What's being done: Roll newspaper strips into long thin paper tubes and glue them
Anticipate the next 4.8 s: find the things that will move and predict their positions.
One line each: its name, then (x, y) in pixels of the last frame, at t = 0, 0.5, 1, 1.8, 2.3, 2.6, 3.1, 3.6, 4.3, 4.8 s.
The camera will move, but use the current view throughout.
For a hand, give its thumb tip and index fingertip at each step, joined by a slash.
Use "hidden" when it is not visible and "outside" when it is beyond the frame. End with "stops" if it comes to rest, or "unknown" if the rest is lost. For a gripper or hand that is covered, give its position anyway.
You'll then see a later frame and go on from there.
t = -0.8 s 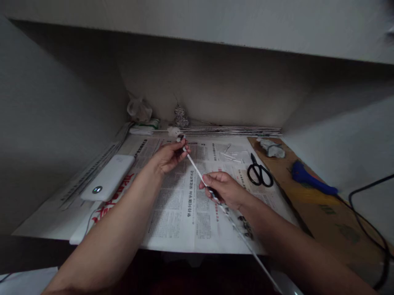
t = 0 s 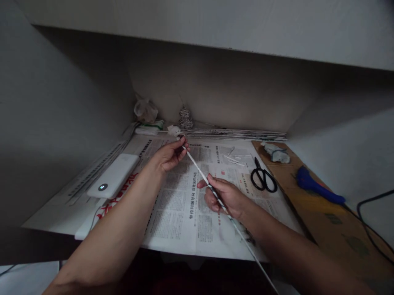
rolled newspaper tube: (211, 187) (211, 188) (211, 186) (208, 184) (212, 176) (216, 180) (218, 180) (218, 186) (216, 177) (214, 175)
right hand: (210, 173)/(199, 186) (210, 173)/(200, 190) (208, 177)/(199, 190) (203, 182)/(200, 190) (216, 188)/(219, 182) (228, 196)/(225, 203) (235, 205)/(238, 211) (239, 203)/(229, 214) (219, 182)/(219, 182) (216, 179)/(217, 179)

